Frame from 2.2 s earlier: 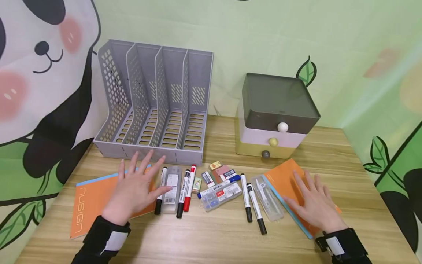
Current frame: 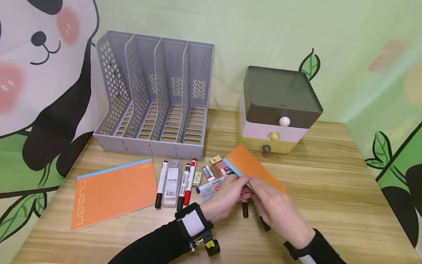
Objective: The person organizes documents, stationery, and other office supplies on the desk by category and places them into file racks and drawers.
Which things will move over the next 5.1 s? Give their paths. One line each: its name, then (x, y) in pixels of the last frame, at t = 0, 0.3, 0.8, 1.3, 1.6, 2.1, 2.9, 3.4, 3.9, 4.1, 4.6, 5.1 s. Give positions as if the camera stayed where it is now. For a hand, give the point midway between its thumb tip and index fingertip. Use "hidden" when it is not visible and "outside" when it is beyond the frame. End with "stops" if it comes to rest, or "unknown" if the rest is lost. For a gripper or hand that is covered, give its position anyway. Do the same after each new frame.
orange notebook with blue spine: (256, 176) (244, 165) (235, 157) (230, 161) (214, 151) (169, 98) (198, 86) (195, 96) stops
left hand: (247, 173) (227, 158) (210, 144) (222, 158) (208, 149) (174, 117) (196, 100) (196, 120) (193, 123) (190, 124) (163, 143) (137, 165)
right hand: (246, 185) (251, 174) (247, 162) (243, 158) (246, 156) (247, 159) (246, 162) (244, 164) (241, 165) (241, 166) (242, 165) (243, 162)

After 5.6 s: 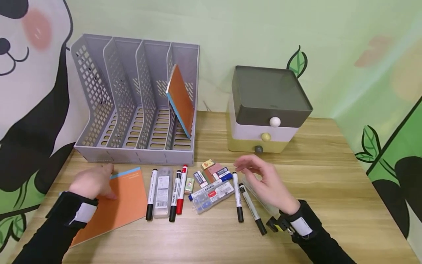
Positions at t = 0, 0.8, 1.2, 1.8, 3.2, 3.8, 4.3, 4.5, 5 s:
orange notebook with blue spine: (109, 205) (105, 210) (101, 210) (106, 171) (208, 153) (182, 134) (157, 95) (162, 88) (182, 85)
left hand: (120, 182) (116, 186) (107, 184) (98, 163) (208, 159) (184, 141) (167, 115) (170, 111) (181, 100)
right hand: (236, 165) (234, 164) (233, 165) (231, 164) (224, 142) (230, 141) (230, 145) stops

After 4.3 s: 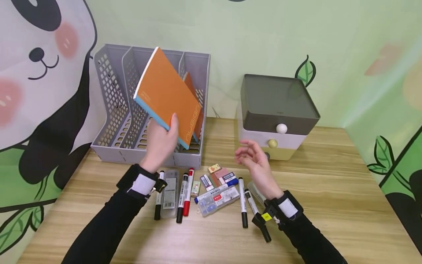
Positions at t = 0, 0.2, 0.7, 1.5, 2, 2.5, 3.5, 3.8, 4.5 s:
orange notebook with blue spine: (168, 98) (173, 92) (192, 91) (190, 111) (190, 106) stops
left hand: (177, 118) (179, 114) (190, 105) (190, 136) (188, 130) (186, 130) (214, 144) (223, 135) (241, 125)
right hand: (236, 149) (235, 150) (234, 151) (234, 152) (237, 154) (238, 156) (261, 151) (266, 142) (269, 128)

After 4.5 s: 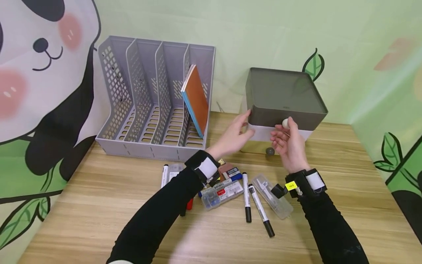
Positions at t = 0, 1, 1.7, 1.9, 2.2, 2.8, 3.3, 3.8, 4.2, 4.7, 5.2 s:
dark gray drawer with white knob: (287, 120) (289, 129) (291, 127) (292, 130) (294, 134) stops
left hand: (246, 121) (245, 132) (246, 135) (247, 139) (249, 146) (234, 173) (221, 189) (217, 190) (216, 193) (212, 195) (209, 197)
right hand: (274, 124) (284, 146) (279, 137) (279, 141) (283, 148) (275, 162) (243, 176) stops

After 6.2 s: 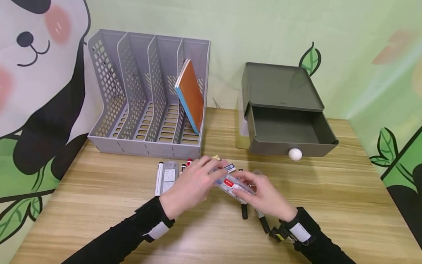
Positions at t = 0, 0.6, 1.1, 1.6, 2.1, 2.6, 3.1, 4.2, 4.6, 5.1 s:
clear plastic case with red label: (232, 186) (233, 177) (235, 178) (264, 160) (287, 129) (276, 123) (269, 125) (257, 125) stops
left hand: (217, 173) (220, 159) (227, 157) (238, 142) (256, 144) (252, 144) (252, 144) (250, 137) (237, 142) (202, 162)
right hand: (228, 180) (233, 177) (230, 174) (258, 158) (281, 124) (273, 116) (263, 116) (256, 121) (257, 131) (235, 162)

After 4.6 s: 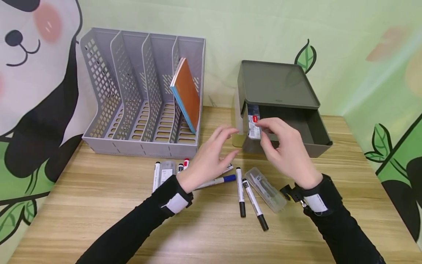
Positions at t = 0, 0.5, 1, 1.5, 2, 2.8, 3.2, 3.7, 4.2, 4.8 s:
translucent case with white barcode label: (167, 172) (167, 172) (168, 182) (169, 180) (170, 180) (201, 166) (208, 171) (213, 173) (212, 163) (230, 153)
white marker with black cap: (156, 178) (156, 178) (156, 178) (153, 172) (158, 170) (151, 186) stops
left hand: (234, 141) (199, 161) (175, 172) (172, 178) (171, 174) (194, 165) (201, 168) (200, 180) (205, 177) (209, 164)
right hand: (253, 129) (232, 161) (211, 177) (210, 177) (213, 177) (212, 161) (215, 159) (218, 160) (213, 162) (231, 153)

